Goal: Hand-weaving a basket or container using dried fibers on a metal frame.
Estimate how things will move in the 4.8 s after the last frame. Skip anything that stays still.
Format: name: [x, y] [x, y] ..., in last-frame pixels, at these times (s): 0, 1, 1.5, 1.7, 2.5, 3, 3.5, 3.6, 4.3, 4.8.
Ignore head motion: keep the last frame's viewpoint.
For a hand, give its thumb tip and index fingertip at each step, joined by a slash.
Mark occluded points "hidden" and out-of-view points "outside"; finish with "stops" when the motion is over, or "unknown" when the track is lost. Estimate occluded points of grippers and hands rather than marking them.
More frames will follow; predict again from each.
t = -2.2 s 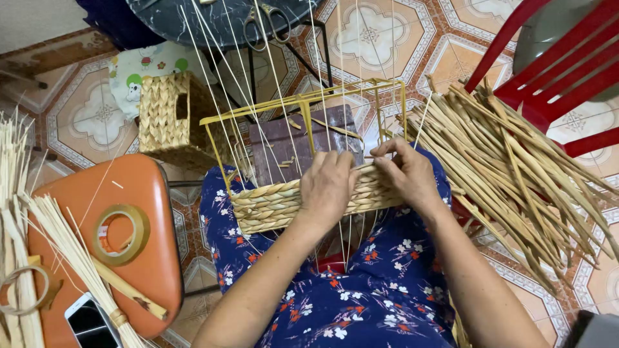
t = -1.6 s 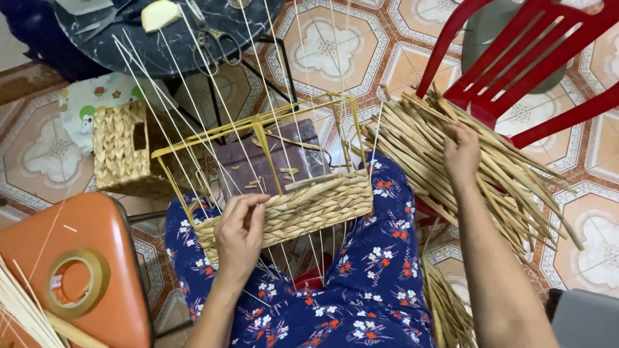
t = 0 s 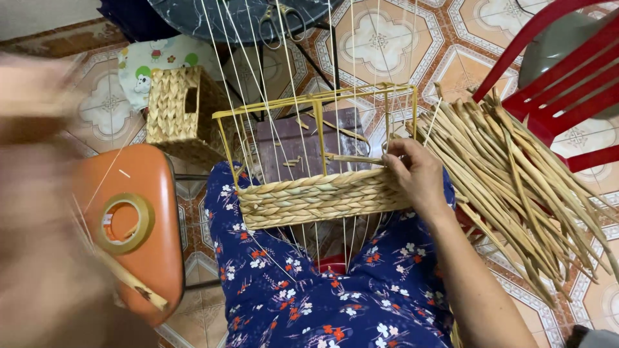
dried tan fiber strand: hidden [247, 190] [230, 215] [234, 209] [241, 260] [237, 269] [254, 245] [251, 243] [298, 213] [298, 213]
right hand: [388, 158]/[392, 143] [396, 180]/[398, 175] [393, 154]/[392, 151] [372, 169]/[371, 155] [369, 163]/[365, 155] [366, 157]/[369, 150] [367, 157]/[367, 140] [369, 157]/[368, 141] [476, 143]/[473, 136] [472, 146]/[474, 144]

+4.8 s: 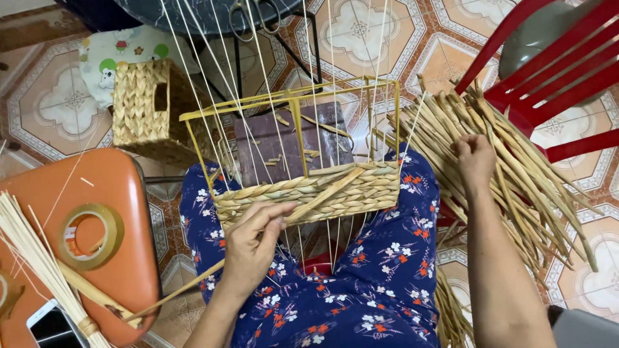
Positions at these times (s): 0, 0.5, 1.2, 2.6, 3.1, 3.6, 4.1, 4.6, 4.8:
dried tan fiber strand: [290, 217] [290, 217] [245, 249] [311, 215] hidden hidden hidden [296, 246] [307, 229]
dried tan fiber strand: hidden [361, 182] [177, 159] [367, 170] [363, 175] [203, 257] [270, 90] [254, 115] [213, 201]
left hand: [278, 217]/[290, 204] [368, 201]/[374, 193] [181, 169]/[186, 151] [361, 170]/[358, 160] [357, 170]/[350, 166] [329, 184]/[336, 169] [340, 171]/[332, 165] [348, 180]/[346, 168] [327, 177]/[323, 154]
right hand: [460, 142]/[462, 141] [384, 207]/[383, 199] [372, 164]/[370, 152] [376, 179]/[378, 176] [371, 180]/[373, 174] [362, 152]/[364, 147] [349, 165]/[352, 157] [349, 158]/[348, 153] [344, 166]/[342, 160]

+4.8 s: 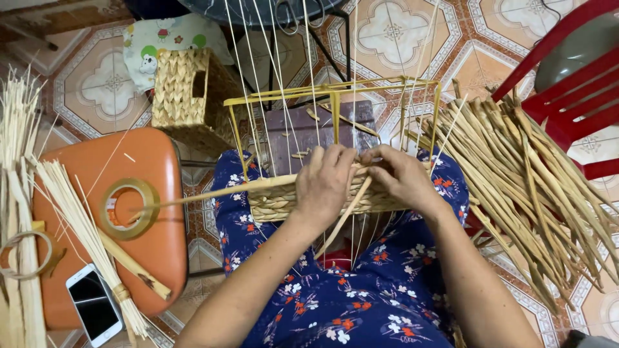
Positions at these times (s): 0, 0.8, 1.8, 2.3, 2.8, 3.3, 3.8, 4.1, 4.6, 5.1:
dried tan fiber strand: [343, 218] [370, 179] [334, 134] [302, 157] hidden hidden hidden [316, 195] stops
dried tan fiber strand: [242, 188] [248, 212] [210, 230] [286, 202] [352, 178] [216, 181] [345, 79] [373, 66] [338, 140] [264, 154]
left hand: [355, 172]/[353, 150] [367, 190]/[362, 169] [353, 170]/[346, 160] [357, 176]/[358, 158] [345, 198]/[344, 160] [329, 176]/[328, 164] [338, 148]/[329, 114] [341, 142]/[333, 130] [302, 183]/[306, 178] [265, 192]/[270, 187]
right hand: [372, 163]/[370, 157] [374, 153]/[374, 147] [363, 158]/[368, 152] [357, 158]/[356, 152] [359, 156]/[361, 148] [345, 173]/[345, 159] [349, 152]/[353, 146] [344, 161]/[343, 157] [366, 155]/[358, 144] [426, 153]/[421, 145]

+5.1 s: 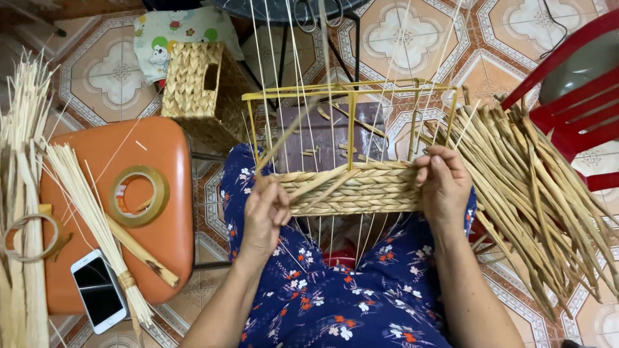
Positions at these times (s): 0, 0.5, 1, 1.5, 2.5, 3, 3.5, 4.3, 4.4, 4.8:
dried tan fiber strand: [327, 192] [327, 192] [323, 159] [328, 150] hidden hidden hidden hidden hidden hidden
dried tan fiber strand: [276, 150] [316, 201] [316, 201] [316, 201] [316, 201] [316, 201] [316, 201] [316, 201] [316, 201] [266, 223]
thick dried tan fiber strand: hidden hidden hidden hidden [548, 155] [544, 174] [563, 181] [275, 214] [256, 206] [134, 155]
left hand: [276, 187]/[280, 183] [311, 233]/[301, 207] [314, 159]/[310, 153] [340, 175]/[342, 166] [286, 184]/[290, 175] [292, 187]/[295, 178] [286, 191]/[289, 179] [178, 173]/[197, 162] unknown
right hand: [435, 157]/[431, 149] [396, 161]/[388, 152] [344, 168]/[344, 160] [347, 162]/[347, 156] [556, 177]/[559, 167] [541, 180]/[545, 179] [593, 194]/[615, 205] [357, 239]/[352, 225] [380, 197]/[372, 188] [352, 156]/[352, 140]

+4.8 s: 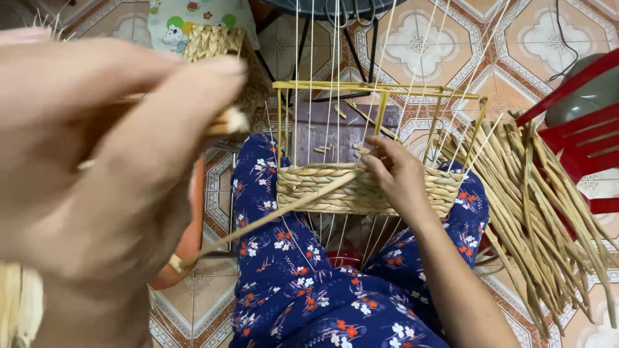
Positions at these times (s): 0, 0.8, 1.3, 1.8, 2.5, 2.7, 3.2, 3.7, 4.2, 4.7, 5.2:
dried tan fiber strand: [273, 216] [339, 161] [382, 125] [225, 165] [310, 119] [239, 145] [233, 168] [222, 189] [211, 210] [214, 224] [214, 218]
thick dried tan fiber strand: [218, 124] [234, 205] [233, 206] [196, 219] [399, 258] [324, 188] [337, 177] [205, 174] [288, 80] [211, 184] [204, 187]
left hand: [120, 129]/[113, 85] [361, 176]/[358, 165] [358, 183]/[354, 167] [325, 177]/[331, 166] [350, 180]/[351, 174] [321, 169]/[316, 151] [328, 183]/[325, 169] [320, 167]/[318, 160] [327, 150]/[326, 151] [319, 171]/[312, 139] [307, 194]/[315, 159]
right hand: [368, 157]/[369, 142] [377, 184]/[379, 180] [366, 153]/[370, 149] [351, 169]/[350, 155] [351, 158]/[350, 154] [343, 165]/[343, 158] [347, 160]/[351, 155] [329, 171]/[332, 163] [342, 158]/[342, 147] [332, 165]/[327, 164] [332, 155]/[336, 145]

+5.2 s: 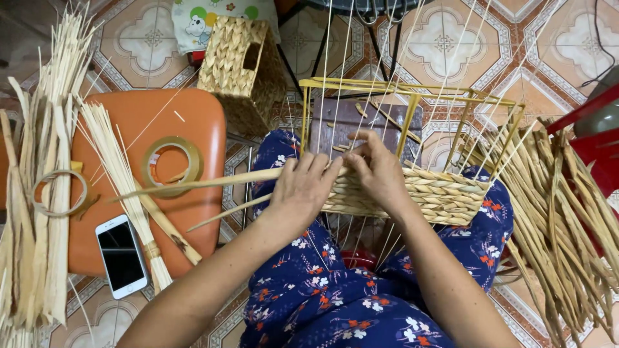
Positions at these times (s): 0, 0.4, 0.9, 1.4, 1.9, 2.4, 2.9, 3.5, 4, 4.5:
dried tan fiber strand: [232, 212] [220, 153] [355, 81] [210, 179] [218, 169] [226, 159] [218, 185] [218, 166] [231, 170] [218, 202]
thick dried tan fiber strand: [222, 181] [201, 181] [200, 168] [199, 200] [195, 184] [201, 199] [206, 199] [291, 79] [336, 74] [238, 132]
left hand: [325, 191]/[335, 156] [308, 168]/[317, 157] [334, 148]/[333, 148] [299, 173]/[284, 159] [294, 181]/[303, 163] [292, 167]/[290, 169] [299, 172]/[301, 169] [301, 149]/[302, 115] [315, 144]/[311, 149] [302, 168]/[293, 141]
right hand: [351, 153]/[355, 142] [331, 170]/[331, 155] [341, 157]/[343, 151] [329, 161]/[329, 156] [338, 154]/[335, 150] [320, 165]/[322, 163] [319, 166]/[319, 163] [327, 156]/[330, 152] [331, 153]/[330, 150] [317, 161]/[314, 154]

